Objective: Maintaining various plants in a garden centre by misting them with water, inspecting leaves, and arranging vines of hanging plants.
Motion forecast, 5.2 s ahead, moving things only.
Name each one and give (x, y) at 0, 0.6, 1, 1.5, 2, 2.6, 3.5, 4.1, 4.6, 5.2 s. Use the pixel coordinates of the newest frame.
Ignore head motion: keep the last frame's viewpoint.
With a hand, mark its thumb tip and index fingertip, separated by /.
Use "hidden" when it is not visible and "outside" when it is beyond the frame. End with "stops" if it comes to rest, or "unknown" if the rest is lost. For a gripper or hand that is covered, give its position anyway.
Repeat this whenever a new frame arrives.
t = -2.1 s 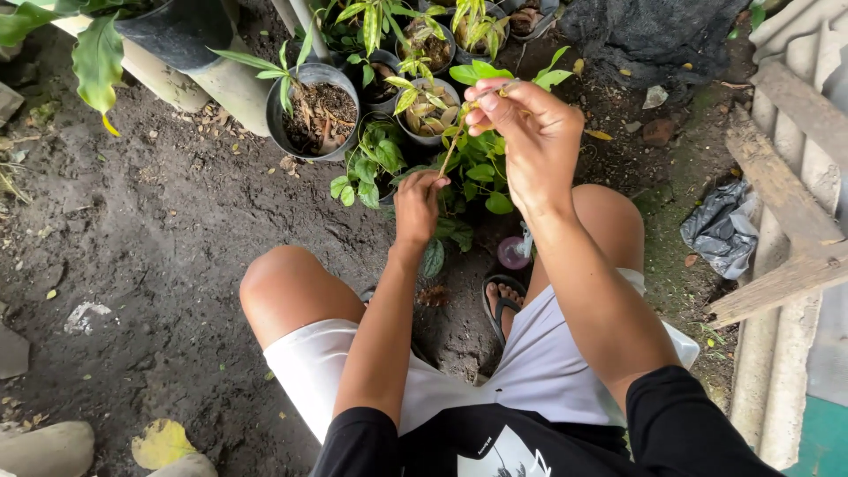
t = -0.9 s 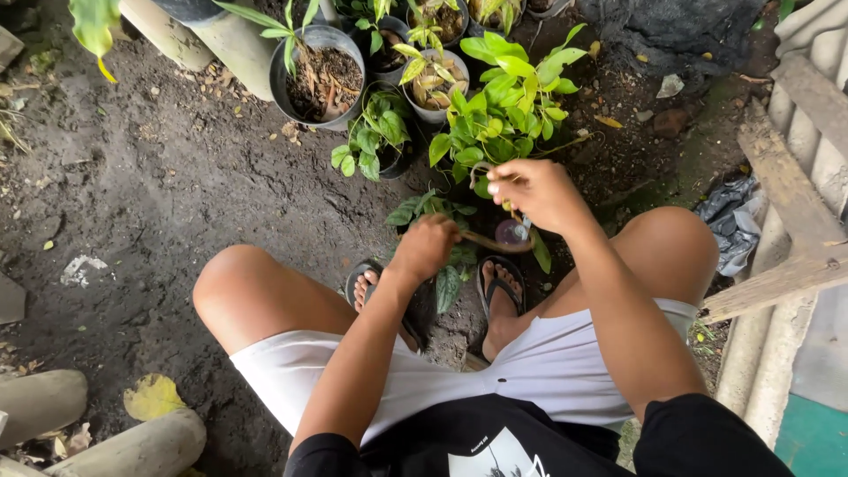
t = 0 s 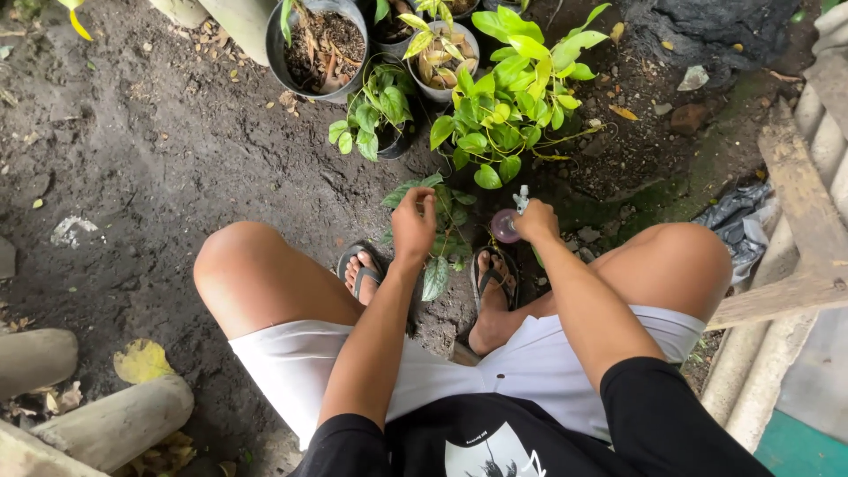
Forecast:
purple spray bottle with white trigger: (510, 221) (476, 214) (485, 261) (445, 311) (443, 289) (435, 283) (430, 278) (431, 279) (429, 271) (441, 273)
left hand: (424, 198)/(430, 192) (494, 218)/(491, 192) (479, 230)/(481, 211) (431, 217)/(417, 211) (412, 218)/(414, 212) (412, 213)/(410, 216) (400, 213)/(387, 217) (405, 213)/(402, 210) (407, 194)/(407, 187) (429, 209)/(421, 205)
right hand: (517, 218)/(526, 214) (490, 195)/(499, 169) (504, 226)/(494, 189) (469, 275)/(463, 258) (464, 274)/(460, 263) (464, 276)/(461, 264) (459, 280)/(453, 263) (454, 278)/(452, 270) (469, 271)/(466, 261) (474, 268)/(470, 257)

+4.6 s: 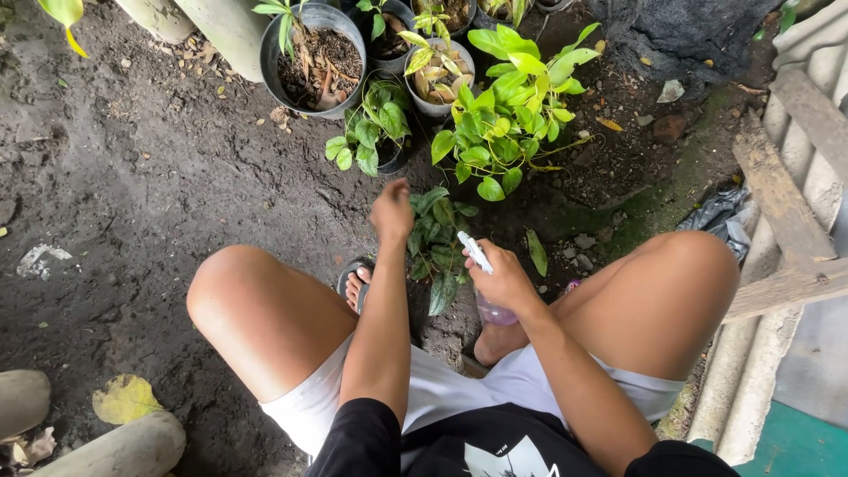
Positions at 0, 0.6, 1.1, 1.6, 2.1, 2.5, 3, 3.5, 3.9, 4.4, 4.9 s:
purple spray bottle with white trigger: (489, 285) (491, 283) (491, 285) (509, 288) (504, 292) (494, 310) (495, 306) (489, 304) (487, 305) (503, 312) (499, 305)
left hand: (403, 191)/(404, 184) (425, 206)/(417, 202) (426, 187)/(426, 187) (442, 215)/(432, 206) (402, 226)/(396, 225) (403, 232)/(399, 243) (401, 241)/(387, 228) (402, 232)/(392, 229) (404, 240)/(386, 233) (408, 257)/(402, 256) (427, 261)/(430, 263)
right hand: (473, 269)/(468, 258) (477, 265)/(472, 255) (475, 269)/(472, 256) (494, 269)/(492, 257) (491, 279)/(485, 265) (479, 301)/(473, 287) (477, 295)/(470, 282) (471, 293)/(465, 276) (478, 298)/(471, 280) (491, 303)/(485, 287) (491, 294)/(487, 279)

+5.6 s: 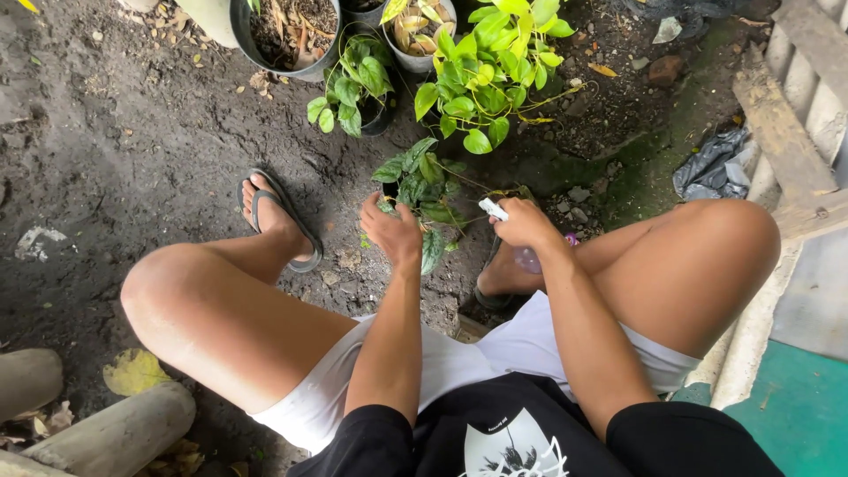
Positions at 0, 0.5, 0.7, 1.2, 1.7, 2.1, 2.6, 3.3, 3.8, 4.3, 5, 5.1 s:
purple spray bottle with white trigger: (515, 238) (529, 180) (536, 160) (510, 154) (523, 167) stops
left hand: (394, 210)/(377, 195) (454, 204)/(455, 190) (472, 212)/(471, 200) (452, 208)/(456, 213) (423, 218)/(421, 222) (422, 215)/(419, 220) (428, 219)/(419, 221) (431, 221)/(424, 218) (423, 217)/(421, 216) (429, 216)/(423, 221) (418, 220)/(418, 214) (417, 220)/(419, 214)
right hand: (500, 227)/(496, 221) (530, 170)/(536, 170) (530, 160)/(540, 154) (524, 155)/(528, 149) (437, 218)/(431, 208) (438, 220)/(431, 211) (436, 224)/(443, 216) (437, 216)/(445, 221) (441, 226)/(448, 226) (450, 203)/(455, 194) (436, 238)/(425, 223) (432, 239)/(422, 229)

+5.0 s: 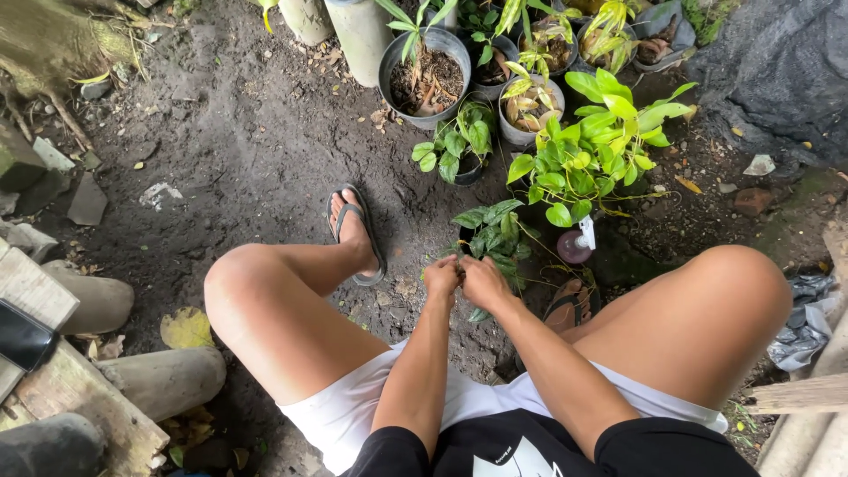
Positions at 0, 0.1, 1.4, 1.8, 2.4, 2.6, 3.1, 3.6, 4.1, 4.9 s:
left hand: (454, 262)/(455, 257) (453, 262)/(455, 258) (445, 250)/(444, 247) (444, 257)/(437, 253) (460, 225)/(447, 225) (468, 229)/(447, 229) (458, 206)/(458, 210) (487, 236)/(480, 224) (487, 223)/(485, 222) (468, 235)/(458, 228)
right hand: (470, 282)/(462, 266) (466, 281)/(458, 270) (464, 278)/(450, 253) (462, 277)/(451, 273) (489, 244)/(481, 227) (488, 241)/(480, 231) (504, 211)/(522, 198) (497, 218)/(502, 220) (496, 211)/(503, 207) (482, 253)/(491, 247)

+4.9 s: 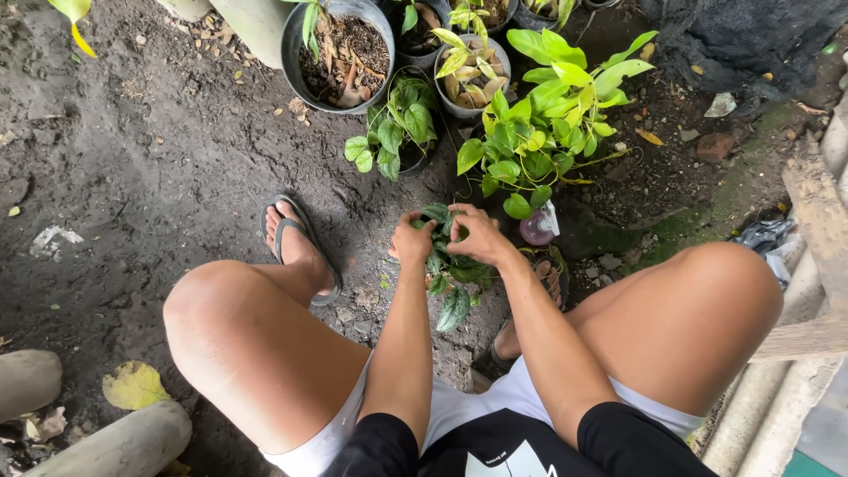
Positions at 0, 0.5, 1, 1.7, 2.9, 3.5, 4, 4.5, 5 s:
small potted vine with dark green patterned leaves: (448, 252) (454, 258) (455, 246) (438, 249) (441, 260) (431, 282) (434, 283) (429, 300) (430, 308)
left hand: (433, 223)/(421, 216) (441, 225)/(449, 212) (411, 214)/(411, 196) (405, 250)/(404, 240) (472, 268)/(464, 258) (450, 257)/(444, 255) (451, 264)/(446, 261) (450, 270)/(450, 252) (417, 275)/(404, 278)
right hand: (446, 249)/(455, 241) (443, 240)/(450, 230) (477, 213)/(469, 198) (474, 236)/(480, 224) (488, 227)/(494, 229) (467, 259)/(471, 246) (484, 246)/(482, 230) (456, 272)/(449, 266) (439, 283)/(427, 275)

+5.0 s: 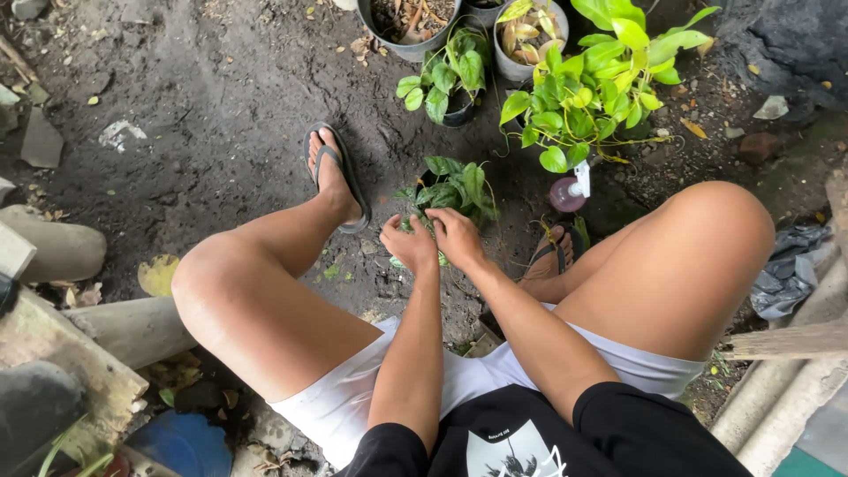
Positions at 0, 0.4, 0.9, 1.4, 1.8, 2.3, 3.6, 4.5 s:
left hand: (415, 216)/(401, 217) (422, 222)/(423, 226) (415, 203)/(410, 208) (415, 206)/(408, 210) (393, 194)/(380, 189) (424, 191)/(412, 187) (407, 222)/(392, 225) (404, 223)/(404, 222)
right hand: (437, 223)/(426, 213) (436, 222)/(422, 211) (430, 225)/(417, 207) (430, 225)/(420, 218) (443, 198)/(433, 192) (466, 180)/(471, 164) (504, 173)/(506, 169) (420, 252)/(419, 249)

